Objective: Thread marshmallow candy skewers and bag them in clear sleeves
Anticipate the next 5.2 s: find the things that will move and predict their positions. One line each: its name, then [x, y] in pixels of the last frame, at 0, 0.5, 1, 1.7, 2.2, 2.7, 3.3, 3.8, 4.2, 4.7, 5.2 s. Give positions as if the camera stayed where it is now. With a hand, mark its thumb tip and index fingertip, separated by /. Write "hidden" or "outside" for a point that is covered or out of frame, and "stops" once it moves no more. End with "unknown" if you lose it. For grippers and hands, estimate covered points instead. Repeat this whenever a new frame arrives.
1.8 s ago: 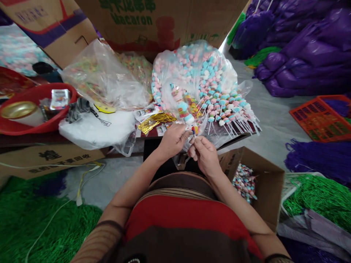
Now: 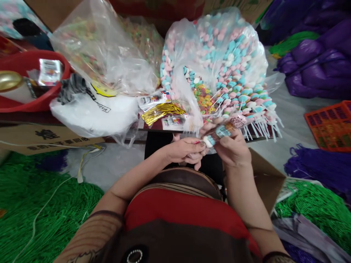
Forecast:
marshmallow candy skewer in clear sleeve: [222, 131] [208, 119] [166, 99] [152, 97] [172, 99] [173, 96] [183, 101] [188, 95] [174, 110] [165, 118] [176, 121]
left hand: [211, 143]/[204, 153] [199, 130]/[194, 137] [161, 107]/[161, 117] [154, 104]/[156, 115] [168, 110]/[167, 119] [167, 105]/[169, 118] [177, 111]/[174, 125] [177, 107]/[178, 106] [183, 127]/[184, 146] [161, 93]/[170, 122] [195, 131]/[188, 141]
right hand: [218, 132]/[212, 127] [203, 121]/[202, 118] [178, 113]/[178, 114] [177, 106]/[177, 110] [169, 110]/[173, 115] [170, 112]/[172, 116] [174, 115]/[177, 118] [180, 110]/[180, 115] [182, 100]/[180, 105] [173, 106]/[170, 111] [183, 116]/[184, 120]

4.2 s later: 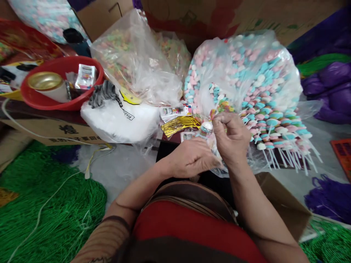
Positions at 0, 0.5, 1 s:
marshmallow candy skewer in clear sleeve: [207, 130] [193, 135] [202, 139]
left hand: [226, 157]/[213, 171] [193, 111]/[197, 139] [223, 153]/[210, 161]
right hand: [215, 120]/[211, 124] [205, 126]/[201, 129] [215, 138]/[212, 140]

